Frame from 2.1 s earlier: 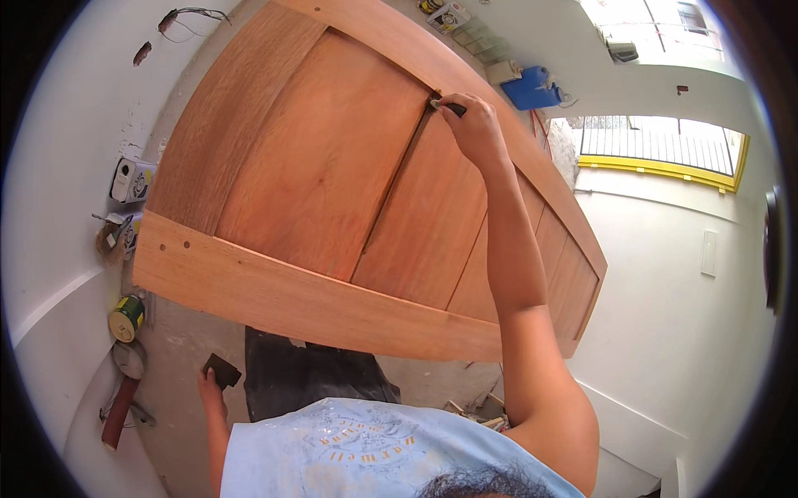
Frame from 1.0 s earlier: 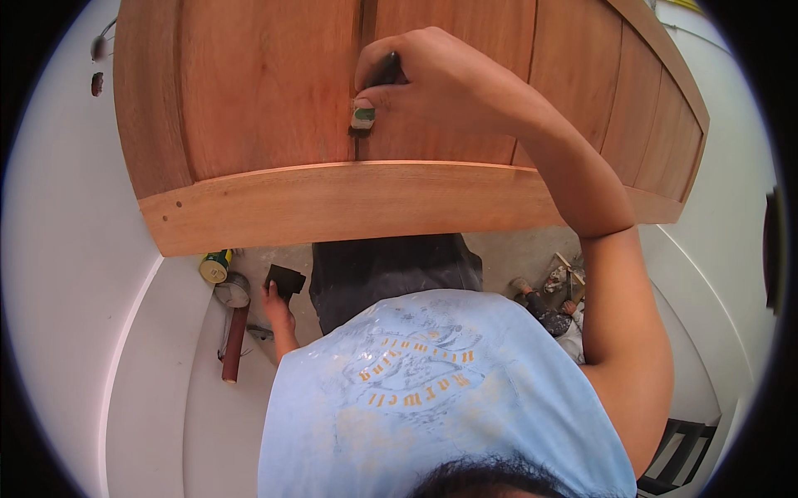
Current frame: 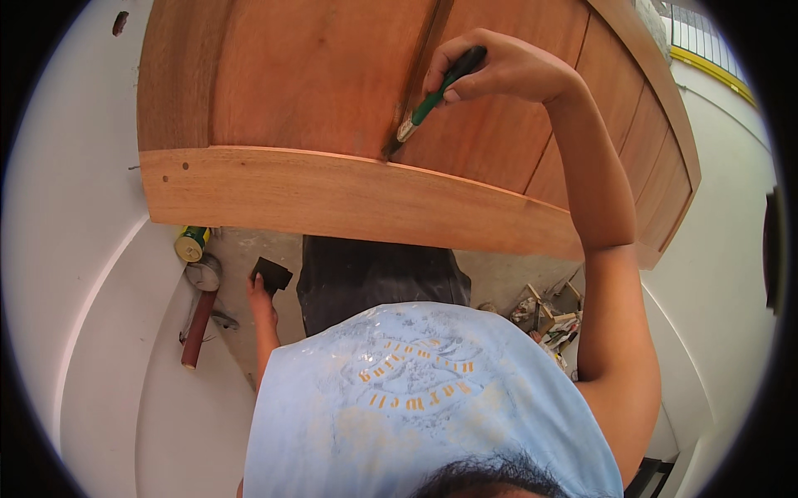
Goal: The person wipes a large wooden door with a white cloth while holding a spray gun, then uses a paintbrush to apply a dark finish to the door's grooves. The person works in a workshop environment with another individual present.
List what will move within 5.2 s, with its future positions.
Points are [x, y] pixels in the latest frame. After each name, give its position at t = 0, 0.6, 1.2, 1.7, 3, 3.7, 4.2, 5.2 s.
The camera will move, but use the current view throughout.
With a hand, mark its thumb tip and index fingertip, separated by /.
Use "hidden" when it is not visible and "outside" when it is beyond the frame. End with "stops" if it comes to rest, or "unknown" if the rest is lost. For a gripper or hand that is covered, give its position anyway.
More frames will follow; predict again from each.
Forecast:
green and black paintbrush: [430, 102] [423, 123] [438, 123] [434, 116] outside outside outside [567, 58]
black sandpaper piece: [272, 275] [274, 272] [274, 271] [276, 268] [278, 271] [269, 272] [258, 266] [247, 246]
left hand: [259, 274]/[257, 267] [260, 273]/[259, 266] [258, 271]/[257, 266] [261, 269]/[263, 263] [264, 271]/[266, 263] [255, 272]/[254, 265] [245, 266]/[243, 257] [235, 243]/[232, 230]
right hand: [450, 99]/[440, 94] [440, 128]/[431, 123] [464, 129]/[451, 121] [439, 112]/[442, 103] [476, 6]/outside outside outside [544, 131]/[535, 127]

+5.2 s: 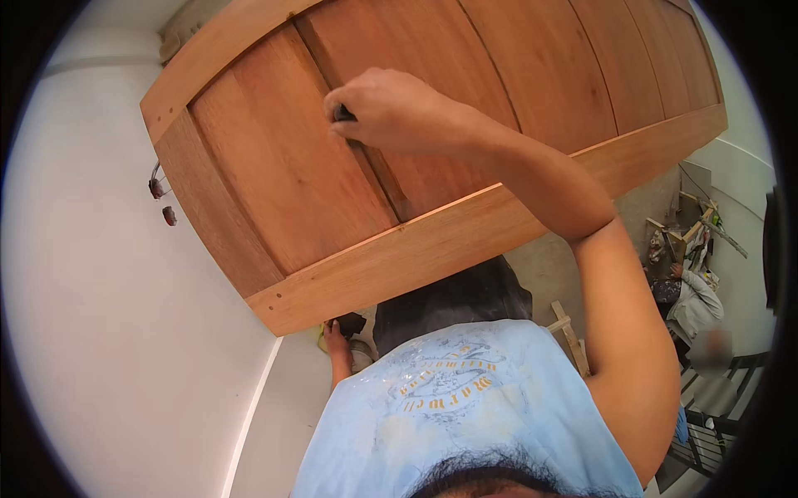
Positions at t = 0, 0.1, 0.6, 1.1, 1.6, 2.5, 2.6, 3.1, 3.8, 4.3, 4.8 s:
green and black paintbrush: [340, 115] [358, 108] [610, 245] [570, 185] [578, 189] [576, 196] [577, 193] [607, 233] [475, 7] outside outside
black sandpaper piece: [349, 324] [348, 327] [357, 314] [380, 300] [407, 302] [407, 306] [403, 307] [377, 330] [376, 311] hidden hidden
left hand: [338, 325]/[334, 317] [335, 324]/[331, 316] [348, 307]/[348, 303] [376, 299]/[364, 290] [400, 301]/[394, 294] [398, 303]/[394, 296] [394, 304]/[390, 297] [370, 324]/[366, 320] [360, 301]/[357, 295] unknown
right hand: [365, 176]/[376, 168] [353, 121]/[363, 115] [621, 240]/[616, 239] [574, 185]/[573, 183] [578, 189]/[577, 191] [576, 199]/[575, 196] [581, 196]/[579, 194] [622, 239]/[618, 236] [482, 15]/[481, 8] outside outside

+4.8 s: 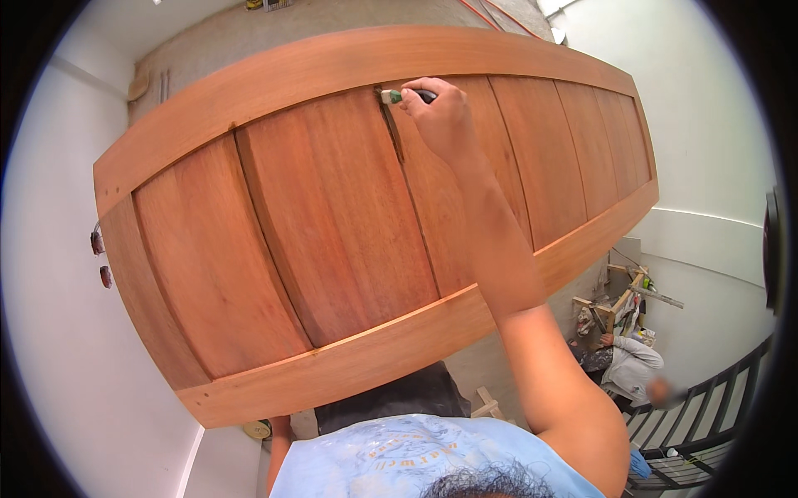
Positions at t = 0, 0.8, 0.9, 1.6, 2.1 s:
green and black paintbrush: [401, 96] [439, 227] [446, 244] [446, 269] [453, 279]
right hand: [407, 95]/[406, 95] [451, 221]/[449, 220] [458, 251]/[456, 250] [450, 255]/[453, 261] [458, 285]/[456, 282]

